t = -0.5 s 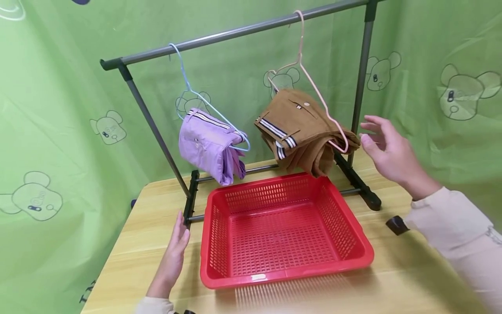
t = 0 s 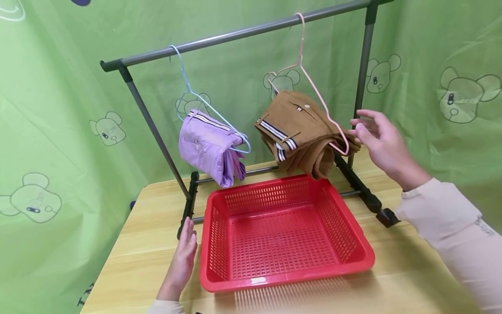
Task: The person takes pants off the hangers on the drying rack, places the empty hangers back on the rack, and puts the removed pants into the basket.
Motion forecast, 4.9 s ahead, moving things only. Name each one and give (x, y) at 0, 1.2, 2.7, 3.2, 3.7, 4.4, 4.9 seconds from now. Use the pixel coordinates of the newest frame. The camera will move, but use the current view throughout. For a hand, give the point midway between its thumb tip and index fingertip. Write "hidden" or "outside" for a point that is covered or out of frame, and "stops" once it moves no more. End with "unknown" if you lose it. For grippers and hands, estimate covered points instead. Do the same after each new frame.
left hand: (204, 223) (216, 231) stops
right hand: (368, 119) (342, 113) (336, 116) stops

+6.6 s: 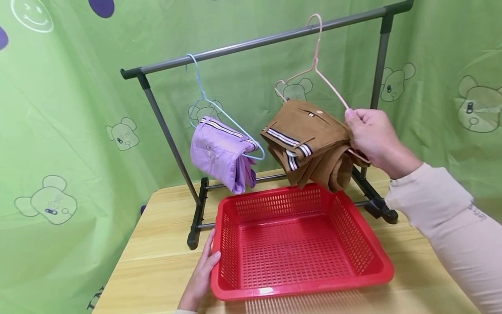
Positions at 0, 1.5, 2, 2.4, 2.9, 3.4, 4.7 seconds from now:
brown pants with striped waistband: (309, 141) (312, 136) (312, 140) (312, 143) (310, 148) (313, 152) (308, 159)
pink wire hanger: (315, 68) (321, 60) (322, 65) (322, 69) (318, 74) (318, 80) (309, 87)
left hand: (228, 237) (228, 237) (228, 238) (229, 238) (230, 237) (226, 226) (262, 240)
right hand: (355, 121) (359, 117) (361, 123) (361, 128) (358, 131) (359, 136) (351, 141)

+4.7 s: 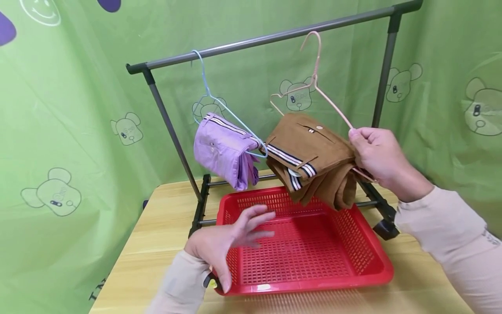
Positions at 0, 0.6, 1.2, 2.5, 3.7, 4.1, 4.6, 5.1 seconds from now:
pink wire hanger: (315, 85) (314, 87) (314, 89) (308, 91) (307, 92) stops
left hand: (264, 238) (278, 189) (280, 179) (296, 178) (299, 167) (303, 169) (304, 168) (305, 164)

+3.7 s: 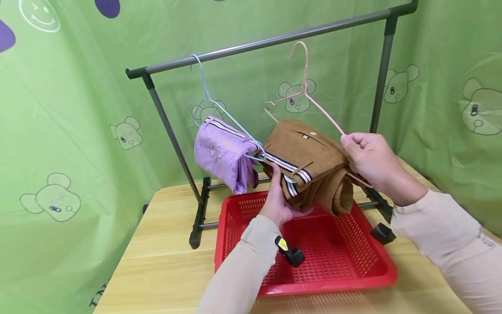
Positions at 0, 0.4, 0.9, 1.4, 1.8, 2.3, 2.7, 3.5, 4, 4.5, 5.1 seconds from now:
left hand: (299, 169) (303, 171) (303, 169) (305, 166) (309, 163) stops

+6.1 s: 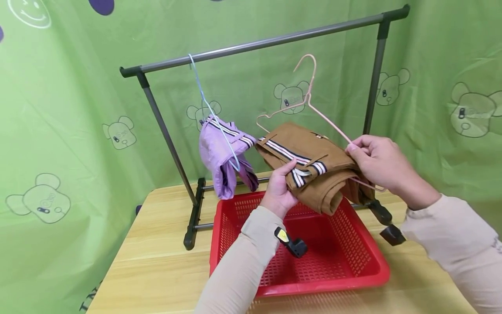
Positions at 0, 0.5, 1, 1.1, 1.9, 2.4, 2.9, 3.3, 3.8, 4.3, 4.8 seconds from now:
brown pants with striped waistband: (307, 161) (307, 161) (304, 159) (302, 158) (294, 156) (291, 155) (292, 154) stops
left hand: (313, 159) (312, 158) (308, 157) (307, 157) (294, 155) (289, 154) (289, 154) (289, 153) (289, 152) stops

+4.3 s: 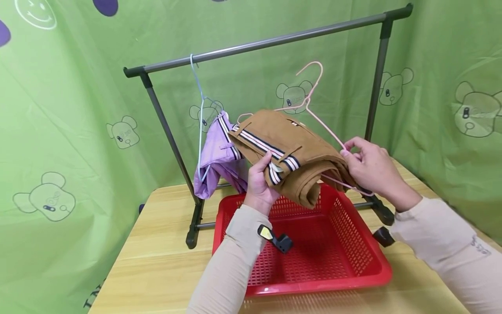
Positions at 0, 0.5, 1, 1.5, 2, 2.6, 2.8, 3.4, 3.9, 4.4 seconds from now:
pink wire hanger: (306, 107) (307, 106) (310, 106) (311, 105) (311, 103) (314, 102) (316, 102) (320, 103) (324, 102) (323, 101)
left hand: (287, 150) (285, 150) (285, 149) (284, 148) (284, 148) (282, 151) (281, 151) (279, 150) (274, 148) (275, 152)
right hand: (352, 151) (352, 150) (354, 149) (354, 149) (356, 148) (358, 148) (359, 148) (362, 150) stops

